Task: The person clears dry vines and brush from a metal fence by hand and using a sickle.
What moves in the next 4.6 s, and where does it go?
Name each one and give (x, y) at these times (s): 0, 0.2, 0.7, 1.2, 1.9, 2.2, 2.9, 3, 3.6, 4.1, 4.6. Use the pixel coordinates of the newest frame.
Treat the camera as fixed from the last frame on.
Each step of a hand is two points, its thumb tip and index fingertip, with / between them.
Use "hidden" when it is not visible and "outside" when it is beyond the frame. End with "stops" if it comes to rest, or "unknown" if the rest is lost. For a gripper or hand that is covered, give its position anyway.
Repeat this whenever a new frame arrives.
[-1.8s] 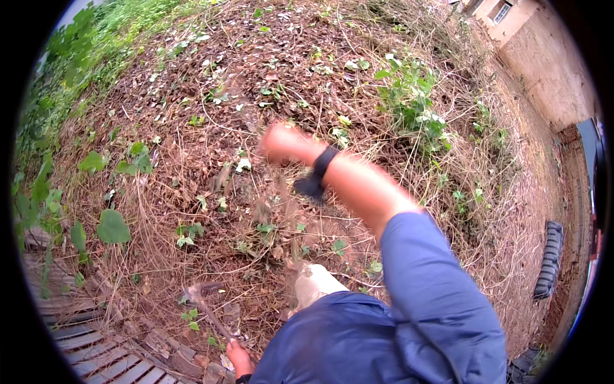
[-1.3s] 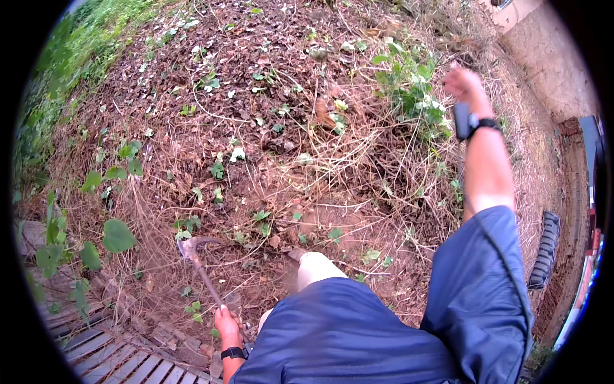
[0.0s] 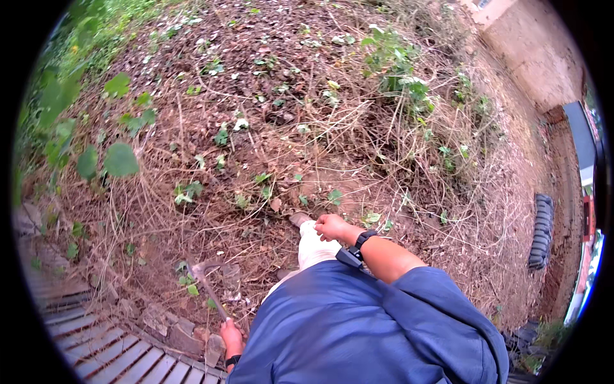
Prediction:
long-handled sickle: (208, 290) (208, 293) (210, 290) (206, 275) (219, 302) (223, 315) (220, 316) (224, 314) (250, 317) (244, 295) (270, 297)
left hand: (227, 316)/(232, 321) (229, 320)/(235, 325) (236, 314)/(242, 320) (232, 296)/(237, 302) (250, 304)/(258, 305) (248, 313)/(255, 312) (241, 313)/(247, 312) (247, 311)/(253, 310) (276, 316)/(281, 314) (281, 298)/(286, 300) (314, 301)/(316, 302)
right hand: (314, 226)/(316, 229) (318, 237)/(320, 236) (313, 211)/(315, 212) (317, 192)/(320, 197) (311, 153)/(317, 158) (280, 159)/(285, 164) (228, 196)/(235, 198) (234, 190)/(240, 191) (295, 164)/(300, 168) (306, 182)/(312, 185) (294, 218)/(300, 219)

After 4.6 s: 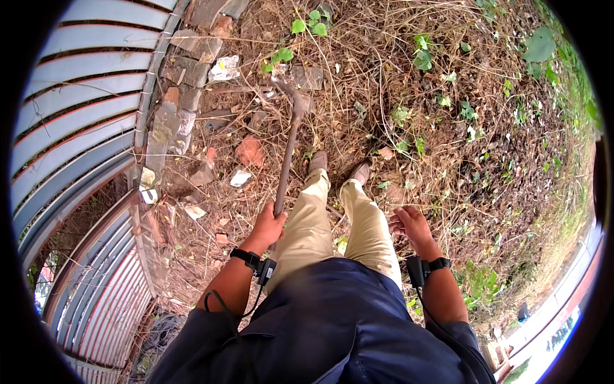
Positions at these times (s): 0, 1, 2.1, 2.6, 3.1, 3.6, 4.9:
long-handled sickle: (291, 146) (310, 154) (281, 136) (277, 147) (305, 164) (307, 158) (300, 159)
left hand: (285, 212)/(280, 211) (312, 199)/(306, 199) (315, 188)/(313, 189) (310, 194)/(312, 201) (320, 212)/(319, 218) (307, 195)/(309, 205) (304, 204)/(307, 213)
right hand: (399, 210)/(395, 213) (416, 220)/(412, 222) (409, 242)/(406, 245) (414, 243)/(412, 245) (412, 243)/(410, 245) (413, 245)/(410, 246) (407, 244)/(405, 246)

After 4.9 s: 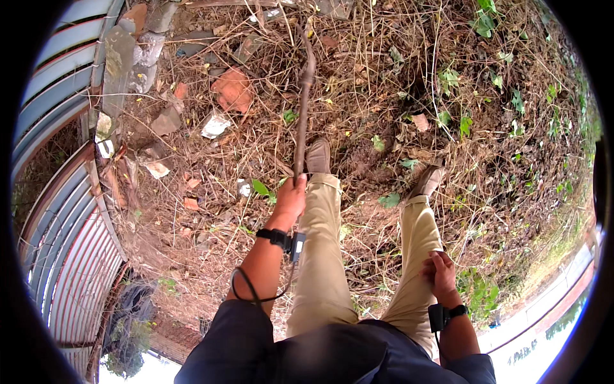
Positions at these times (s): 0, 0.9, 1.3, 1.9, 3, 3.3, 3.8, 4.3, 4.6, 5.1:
long-handled sickle: (304, 106) (216, 104) (313, 112) (213, 93) (297, 108) (349, 79) (351, 77) (338, 77) (370, 128) (360, 101)
left hand: (301, 174)/(304, 189) (242, 168)/(255, 181) (306, 164)/(308, 179) (271, 136)/(274, 144) (307, 186)/(301, 194) (365, 147)/(361, 157) (370, 141)/(365, 148) (350, 150)/(342, 153) (346, 193)/(336, 191) (350, 172)/(343, 169)
right hand: (435, 253)/(431, 254) (441, 250)/(437, 251) (444, 253)/(440, 252) (446, 252)/(441, 251) (444, 250)/(440, 250) (447, 254)/(443, 253) stops

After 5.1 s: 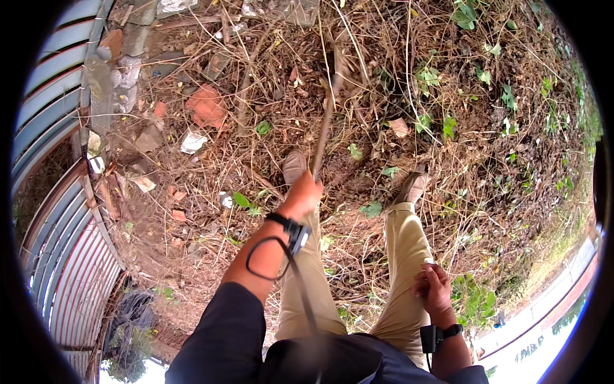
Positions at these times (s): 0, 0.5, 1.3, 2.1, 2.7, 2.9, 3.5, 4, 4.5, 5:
long-handled sickle: (328, 110) (326, 98) (325, 93) (323, 89) (79, 255) (286, 116) (84, 220) (362, 110) (207, 124) (328, 89)
left hand: (319, 184)/(313, 181) (331, 168)/(322, 169) (339, 160)/(329, 156) (349, 156)/(344, 161) (144, 198)/(161, 194) (338, 137)/(337, 140) (172, 162)/(192, 162) (371, 195)/(365, 199) (303, 126)/(312, 134) (332, 171)/(326, 181)
right hand: (430, 268)/(425, 267) (430, 268)/(425, 267) (432, 267)/(427, 266) (433, 267)/(427, 265) (457, 248)/(449, 246) (462, 255)/(455, 253) (459, 253)/(451, 252) (454, 257)/(446, 255) (457, 259)/(450, 257) (446, 262)/(439, 260)

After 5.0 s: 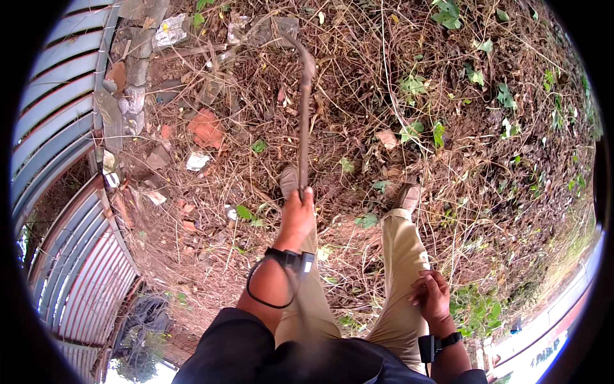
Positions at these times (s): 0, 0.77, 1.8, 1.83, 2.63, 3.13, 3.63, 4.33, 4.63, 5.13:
long-handled sickle: (305, 110) (286, 78) (276, 20) (293, 36) (305, 96) (271, 178) (216, 185) (359, 112) (388, 89) (364, 35)
left hand: (311, 187)/(309, 197) (287, 167)/(281, 171) (283, 94)/(272, 96) (285, 109)/(275, 112) (279, 165)/(272, 164) (249, 256)/(240, 250) (209, 261)/(208, 260) (306, 211)/(295, 218) (272, 109)/(272, 118) (234, 22)/(234, 28)
right hand: (429, 276)/(423, 274) (420, 280)/(414, 277) (415, 285)/(410, 281) (415, 286)/(410, 282) (411, 284)/(407, 281) (393, 277)/(388, 275) (289, 275)/(291, 265) (338, 165)/(327, 175) (377, 164)/(379, 172) (324, 94)/(324, 101)

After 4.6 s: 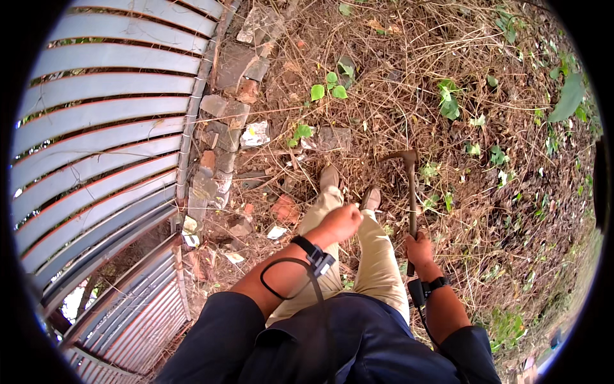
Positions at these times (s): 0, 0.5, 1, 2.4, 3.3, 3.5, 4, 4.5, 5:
long-handled sickle: (412, 192) (397, 154) (367, 129) (371, 145) (386, 170) (388, 150) (362, 129) stops
bunch of dry vines with green leaves: hidden (351, 74) (351, 74) (342, 95) (338, 110) (329, 148) (318, 123) stops
left hand: (359, 216)/(357, 218) (324, 154)/(322, 156) (328, 145)/(325, 143) (326, 98)/(323, 97) (318, 118)/(315, 119) (312, 169)/(308, 168) (306, 130)/(302, 128) (308, 128)/(304, 126) (305, 130)/(310, 125)
right hand: (407, 235)/(409, 238) (378, 198)/(377, 201) (348, 166)/(350, 171) (351, 184)/(352, 187) (381, 223)/(382, 224) (373, 201)/(373, 203) (357, 182)/(361, 181) (363, 189)/(367, 187) (367, 186)/(373, 186)

